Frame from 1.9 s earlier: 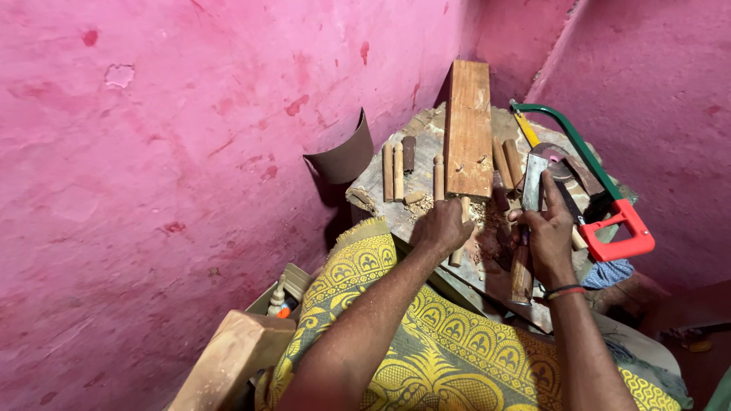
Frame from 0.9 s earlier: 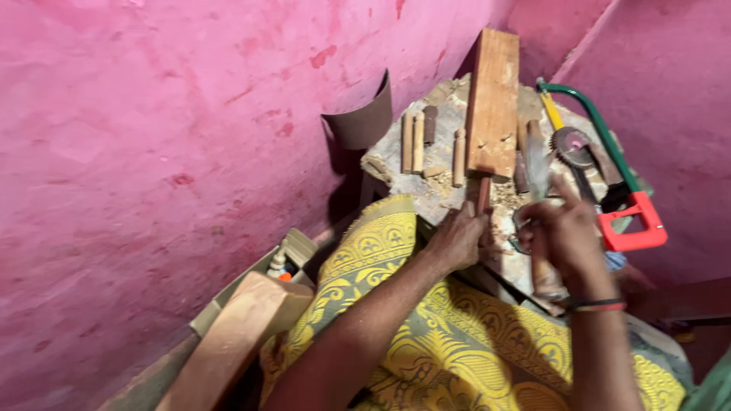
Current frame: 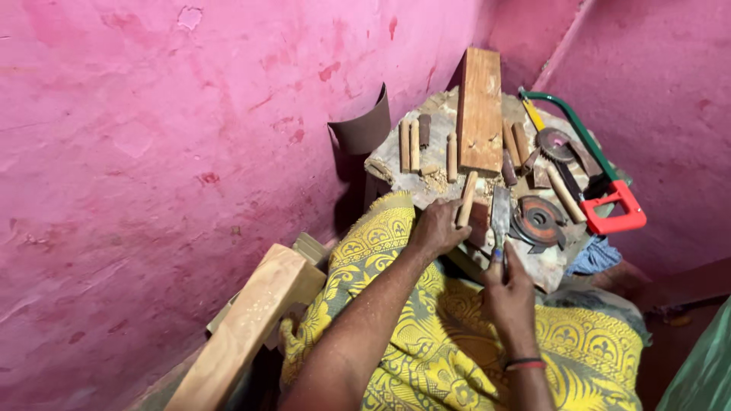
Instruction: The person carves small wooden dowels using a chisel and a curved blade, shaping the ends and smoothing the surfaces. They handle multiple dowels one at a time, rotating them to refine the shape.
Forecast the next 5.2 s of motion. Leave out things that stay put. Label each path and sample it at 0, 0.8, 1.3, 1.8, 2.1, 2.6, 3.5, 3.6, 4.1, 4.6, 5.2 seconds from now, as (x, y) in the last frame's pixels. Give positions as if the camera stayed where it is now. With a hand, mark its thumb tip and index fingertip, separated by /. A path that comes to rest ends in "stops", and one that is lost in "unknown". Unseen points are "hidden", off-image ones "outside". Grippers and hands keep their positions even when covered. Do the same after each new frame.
flat metal chisel with wooden handle: (499, 232) (476, 246) (480, 250) (482, 243) (484, 242) (483, 244) (484, 237) (482, 247) (484, 240) stops
light wooden dowel: (467, 200) (470, 194) (476, 196) stops
left hand: (467, 230)/(457, 197) (462, 228)/(464, 207) (461, 227)/(467, 207) (469, 230)/(467, 206) (468, 229)/(469, 207) (465, 229)/(467, 207) (472, 238)/(468, 212) (466, 232)/(467, 209) (467, 231)/(468, 208) (469, 232)/(471, 210) (471, 238)/(466, 212)
right hand: (487, 273)/(508, 240) (472, 278)/(479, 256) (476, 279)/(481, 257) (480, 275)/(484, 253) (482, 271)/(486, 250) (481, 275)/(486, 254) (479, 269)/(483, 247) (480, 275)/(485, 254) (482, 267)/(486, 248) (485, 260)/(490, 240) (481, 269)/(483, 247)

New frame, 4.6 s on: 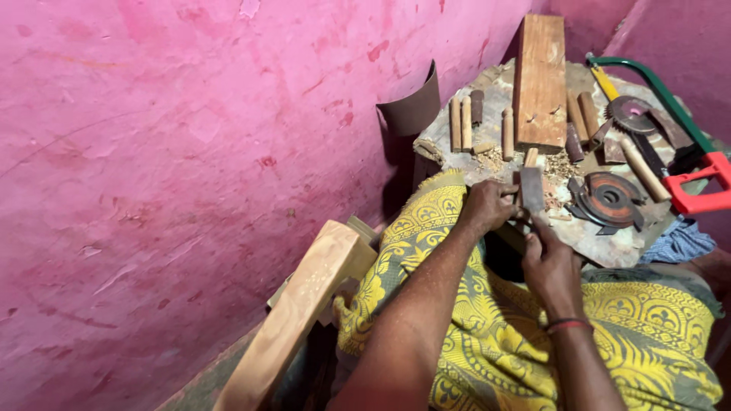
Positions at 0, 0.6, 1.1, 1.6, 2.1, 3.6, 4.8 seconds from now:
light wooden dowel: (528, 168) (522, 169) (520, 180) (520, 180) (521, 182) (525, 180) (526, 176)

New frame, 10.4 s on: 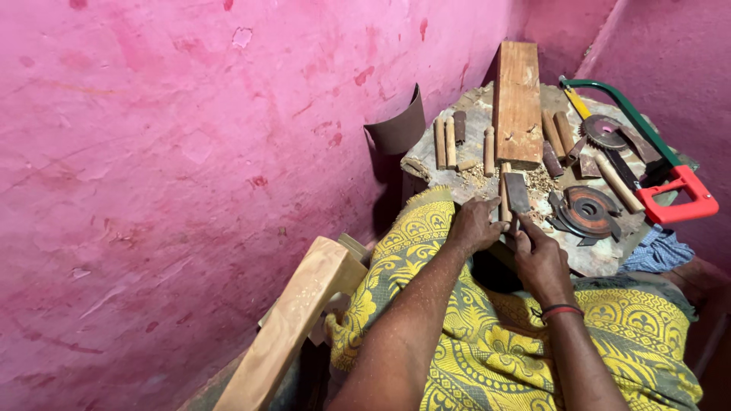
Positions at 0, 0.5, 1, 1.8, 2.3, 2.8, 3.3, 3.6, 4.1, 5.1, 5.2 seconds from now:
flat metal chisel with wooden handle: (519, 208) (512, 211) (516, 206) (515, 209) (516, 221) (516, 219) (513, 232) (517, 223) (516, 229) (513, 211) (511, 217)
right hand: (518, 232)/(520, 212) (510, 236)/(513, 217) (513, 227)/(513, 211) (514, 237)/(515, 220) (515, 250)/(519, 232) (517, 249)/(520, 231) (516, 254)/(519, 235) (516, 252)/(521, 233) (516, 253)/(520, 233) (512, 240)/(514, 217) (512, 244)/(514, 221)

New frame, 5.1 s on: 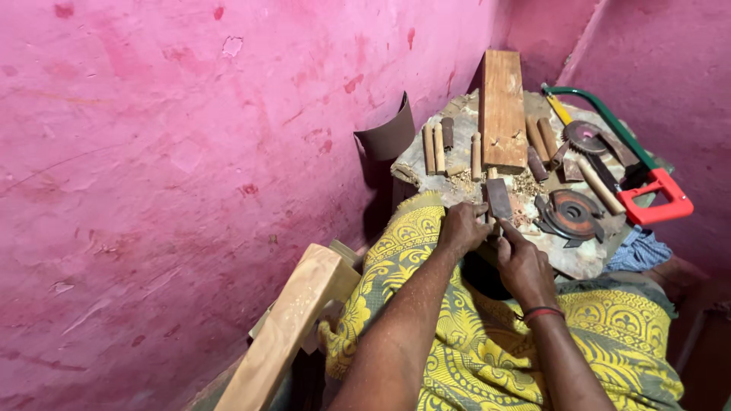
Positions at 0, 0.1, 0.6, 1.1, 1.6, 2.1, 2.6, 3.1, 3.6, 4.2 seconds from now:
flat metal chisel with wooden handle: (501, 212) (500, 218) (504, 227) (503, 223) (505, 213) (505, 203) (511, 205) (511, 218) stops
left hand: (489, 225)/(485, 206) (490, 228)/(483, 208) (488, 221)/(484, 201) (490, 221)/(484, 199) (498, 224)/(486, 201) (498, 225)/(489, 203) (502, 230)/(493, 205) (499, 224)/(495, 198) stops
right hand: (502, 241)/(503, 219) (502, 245)/(503, 222) (505, 253)/(508, 231) (504, 256)/(506, 235) (506, 244)/(508, 222) (507, 233)/(509, 211) (511, 237)/(514, 214) (511, 246)/(516, 227) stops

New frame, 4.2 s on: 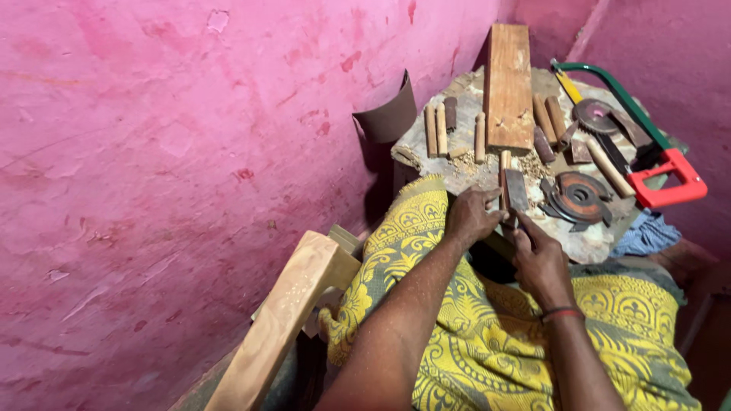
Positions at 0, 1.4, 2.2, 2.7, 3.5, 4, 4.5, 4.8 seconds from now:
flat metal chisel with wooden handle: (517, 205) (509, 194) (509, 197) (507, 197) (502, 200) (502, 201) (501, 223) (499, 221)
light wooden dowel: (504, 179) (495, 175) (494, 180) (495, 180) (489, 179) stops
left hand: (504, 214)/(500, 188) (501, 215)/(494, 188) (496, 211)/(484, 186) (499, 211)/(486, 192) (498, 208)/(481, 195) (492, 212)/(480, 188) stops
right hand: (518, 235)/(519, 218) (509, 223)/(513, 205) (506, 224)/(508, 206) (502, 225)/(504, 206) (501, 227)/(502, 210) (501, 228)/(504, 210) (501, 251)/(505, 231) (499, 248)/(503, 228)

